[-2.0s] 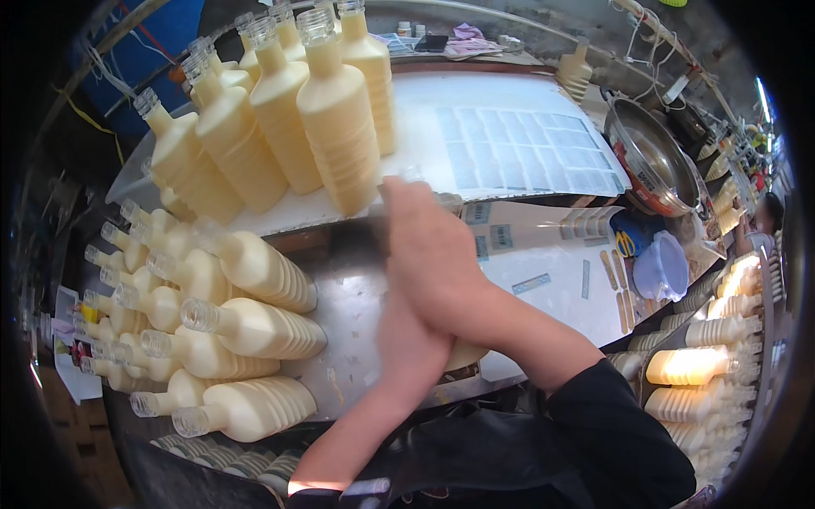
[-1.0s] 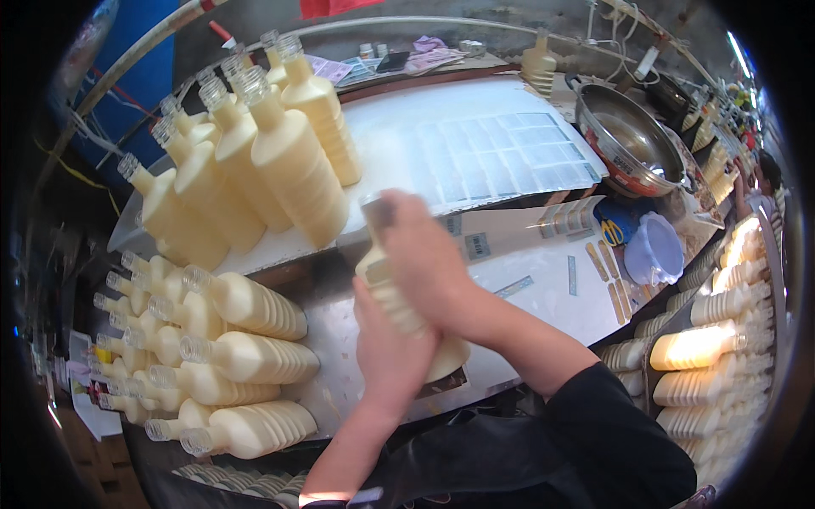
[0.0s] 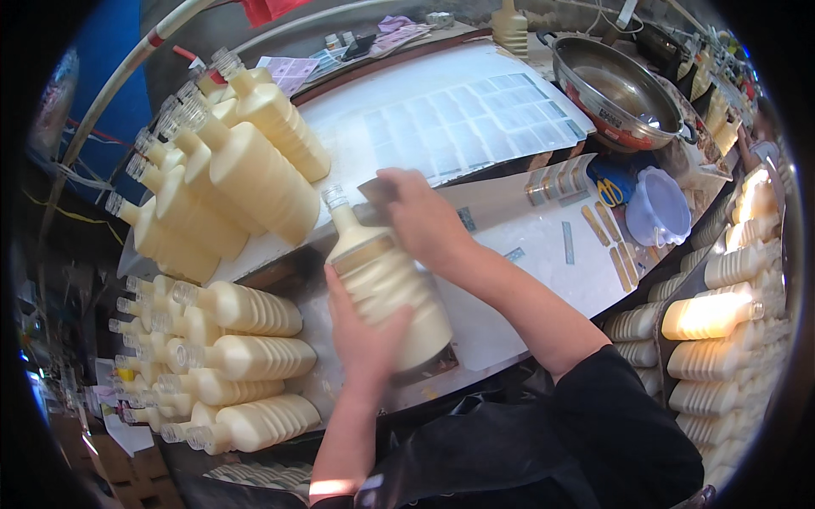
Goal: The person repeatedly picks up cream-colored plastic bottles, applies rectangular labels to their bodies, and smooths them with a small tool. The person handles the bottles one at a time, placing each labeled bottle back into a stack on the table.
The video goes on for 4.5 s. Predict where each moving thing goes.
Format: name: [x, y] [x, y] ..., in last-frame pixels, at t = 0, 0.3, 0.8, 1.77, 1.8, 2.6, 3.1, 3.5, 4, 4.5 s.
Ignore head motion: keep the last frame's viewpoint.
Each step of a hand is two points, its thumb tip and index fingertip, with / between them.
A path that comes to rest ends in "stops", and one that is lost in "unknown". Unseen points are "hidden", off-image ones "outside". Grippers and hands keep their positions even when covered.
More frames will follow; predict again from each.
brown flat squeegee: [376, 195] [381, 200] [351, 274] hidden hidden hidden [503, 374] [495, 370] [487, 364] [473, 366]
blue label with gold emblem: hidden hidden hidden [535, 302] [536, 301] [545, 317] [446, 315] [404, 348] [415, 341] [411, 341]
left hand: [405, 308]/[326, 265] [402, 310]/[327, 270] [398, 328]/[340, 291] [389, 332]/[332, 296] [389, 331]/[332, 295] [415, 352]/[347, 306] [418, 358]/[350, 309] [370, 350]/[360, 312] [373, 340]/[357, 312] [388, 342]/[356, 312]
right hand: [394, 206]/[389, 173] [400, 212]/[395, 180] [377, 274]/[369, 261] [543, 357]/[534, 321] [545, 353]/[535, 319] [570, 333]/[568, 322] [474, 333]/[466, 320] [456, 352]/[435, 338] [464, 329]/[452, 302] [430, 329]/[430, 304]

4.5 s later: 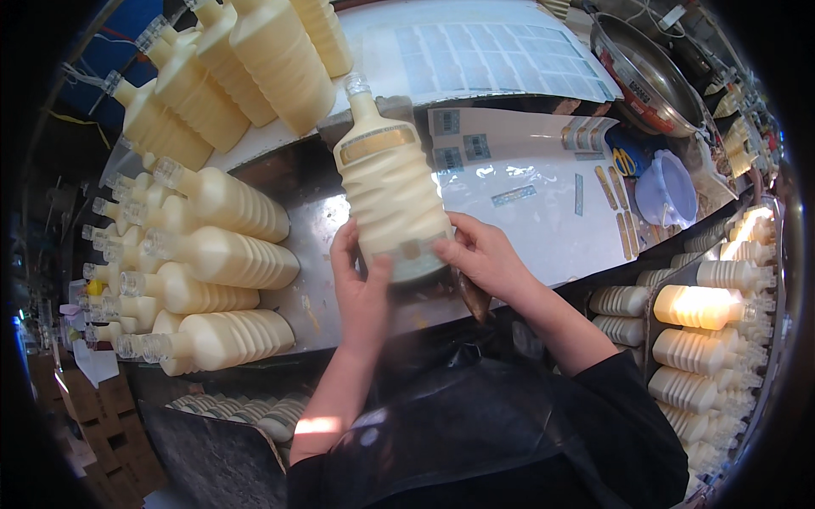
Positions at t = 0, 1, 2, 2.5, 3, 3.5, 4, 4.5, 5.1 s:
brown flat squeegee: [472, 295] [479, 294] [474, 294] [478, 293] [428, 251] [480, 296] [469, 295] stops
left hand: [386, 253]/[353, 218] [374, 256]/[351, 218] [386, 260]/[356, 220] [387, 259]/[357, 219] [380, 257]/[354, 220] [353, 257]/[347, 222] [362, 256]/[349, 224] [366, 253]/[352, 224] [370, 255]/[353, 223]
right hand: [434, 245]/[433, 223] [445, 241]/[431, 218] [439, 246]/[432, 221] [449, 236]/[436, 216] [458, 268]/[447, 253] [459, 235]/[445, 222] [439, 238]/[429, 216] stops

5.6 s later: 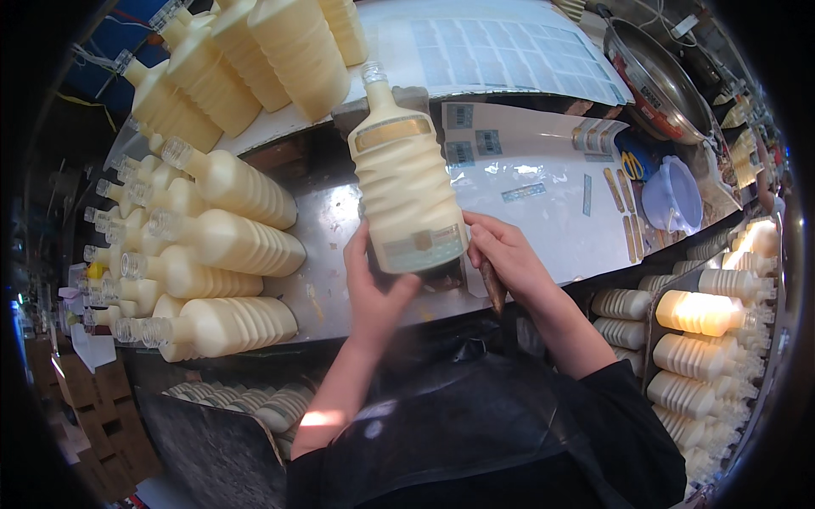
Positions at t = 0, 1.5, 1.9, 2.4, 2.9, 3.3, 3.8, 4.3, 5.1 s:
brown flat squeegee: [493, 285] [487, 283] [477, 285] [483, 235] [472, 248] [464, 258] [482, 278] [474, 282] [421, 273]
left hand: [409, 265]/[367, 220] [398, 258]/[364, 218] [385, 246]/[366, 216] [387, 244]/[364, 214] [368, 241]/[368, 214] [387, 240]/[362, 213] [388, 238]/[354, 207] [386, 240]/[361, 210] [415, 261]/[374, 222]
right hand: [469, 227]/[446, 217] [459, 227]/[443, 209] [445, 234]/[436, 214] [479, 214]/[465, 208] [446, 302]/[424, 286] [467, 252]/[472, 231] [463, 226]/[457, 208] [449, 226]/[446, 210] [433, 313]/[414, 297]

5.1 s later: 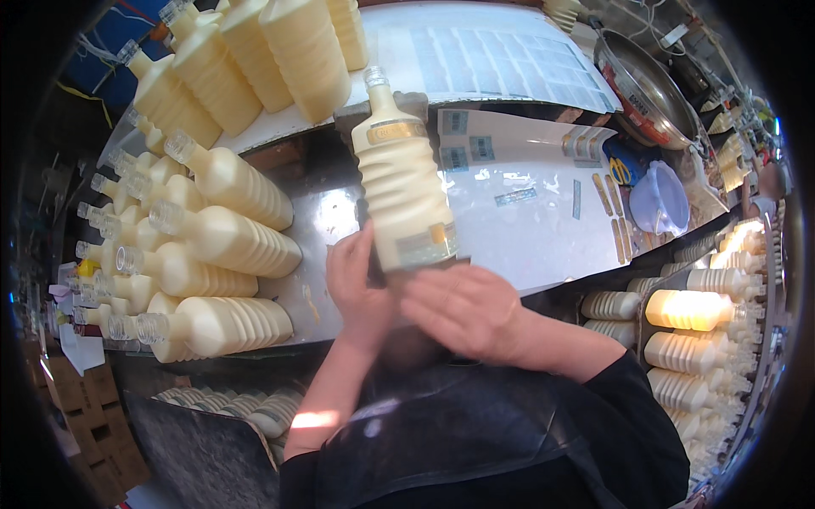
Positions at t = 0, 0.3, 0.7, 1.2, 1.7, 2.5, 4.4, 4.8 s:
brown flat squeegee: [420, 271] [415, 269] [415, 259] [433, 263] [433, 271] [468, 251] [400, 256] [399, 265]
blue label with gold emblem: [425, 244] [424, 244] [419, 241] [424, 240] [412, 247] [409, 252] hidden [423, 226]
left hand: [412, 262]/[372, 223] [405, 262]/[370, 223] [402, 269]/[369, 224] [413, 268]/[375, 223] [395, 245]/[359, 225] [369, 247]/[348, 221] [379, 271]/[376, 222] [379, 274]/[386, 224]
right hand: [432, 310]/[414, 294] [430, 313]/[403, 292] [431, 272]/[427, 247] [445, 261]/[452, 237] [448, 258]/[453, 236] [475, 241]/[477, 224] [418, 279]/[394, 261] [419, 285]/[395, 268]

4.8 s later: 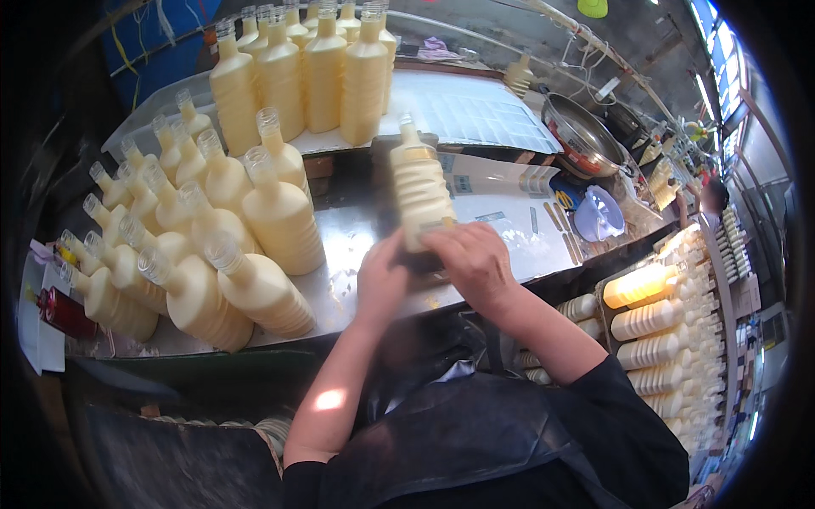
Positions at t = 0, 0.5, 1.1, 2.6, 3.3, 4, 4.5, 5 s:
cream ribbed bottle with gold label: [422, 193] [417, 200] [392, 216] [389, 223] [398, 229] [438, 241] [376, 401] hidden
brown flat squeegee: [430, 242] [440, 240] [455, 256] [470, 222] [436, 191] [477, 205] [436, 189] [399, 166]
blue label with gold emblem: [434, 228] [428, 238] [420, 251] [420, 255] [429, 255] hidden hidden outside
left hand: [398, 269]/[404, 229] [399, 249]/[395, 232] [401, 238]/[382, 221] [382, 241]/[372, 225] [378, 167]/[376, 169] [476, 222]/[466, 192] [471, 462]/[435, 447] unknown
right hand: [444, 258]/[429, 242] [446, 234]/[449, 221] [457, 244]/[456, 231] [479, 210]/[478, 200] [442, 175]/[439, 170] [468, 176]/[456, 177] [433, 175]/[412, 165] [400, 157]/[379, 146]

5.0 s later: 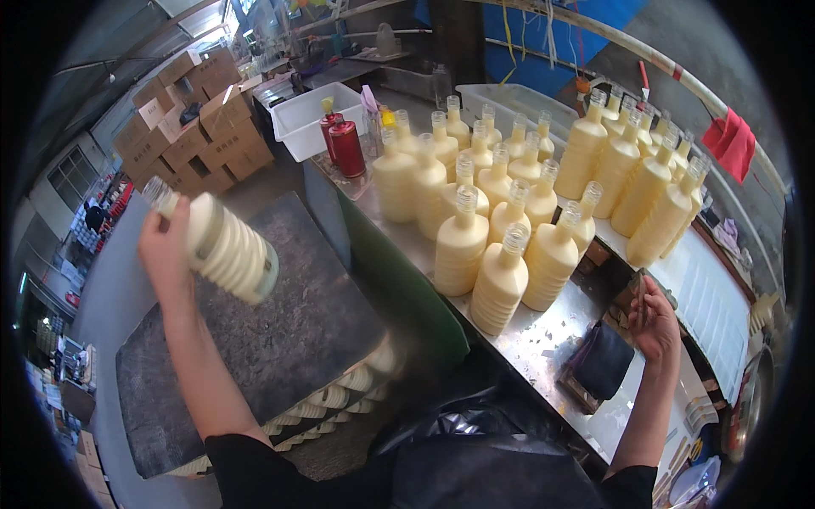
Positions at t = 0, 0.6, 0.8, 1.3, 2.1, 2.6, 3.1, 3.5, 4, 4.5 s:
cream ribbed bottle with gold label: [227, 249] [260, 188] [262, 189] [265, 200] [270, 190] [270, 190] [270, 190] [270, 190] [270, 190] hidden
brown flat squeegee: [641, 300] [676, 334] [675, 355] [640, 329] [529, 326] [675, 359] [635, 454] [623, 448] [590, 482] [608, 483]
plain cream ribbed bottle: [499, 288] [499, 288] [499, 288] [499, 288] [486, 285] [621, 348] [605, 339] [605, 331] stops
narrow blue label strip: [655, 400] [655, 400] [655, 400] [655, 400] [655, 400] [655, 400] [655, 400] [648, 402] [627, 433] [622, 434]
left hand: [182, 201]/[180, 200] [244, 156]/[231, 165] [248, 157]/[236, 166] [244, 173]/[228, 176] [501, 314]/[510, 219] [637, 350]/[634, 322] [615, 352]/[613, 297] [609, 349]/[612, 292] [611, 349]/[610, 296] [602, 344]/[609, 293]
right hand: [646, 295]/[641, 274] [678, 331]/[679, 313] [676, 348]/[678, 330] [645, 312]/[639, 312] [516, 289]/[531, 268] [683, 313]/[677, 307] [653, 425]/[644, 430] [643, 427]/[647, 417] [608, 467]/[621, 454] [634, 469]/[641, 459]

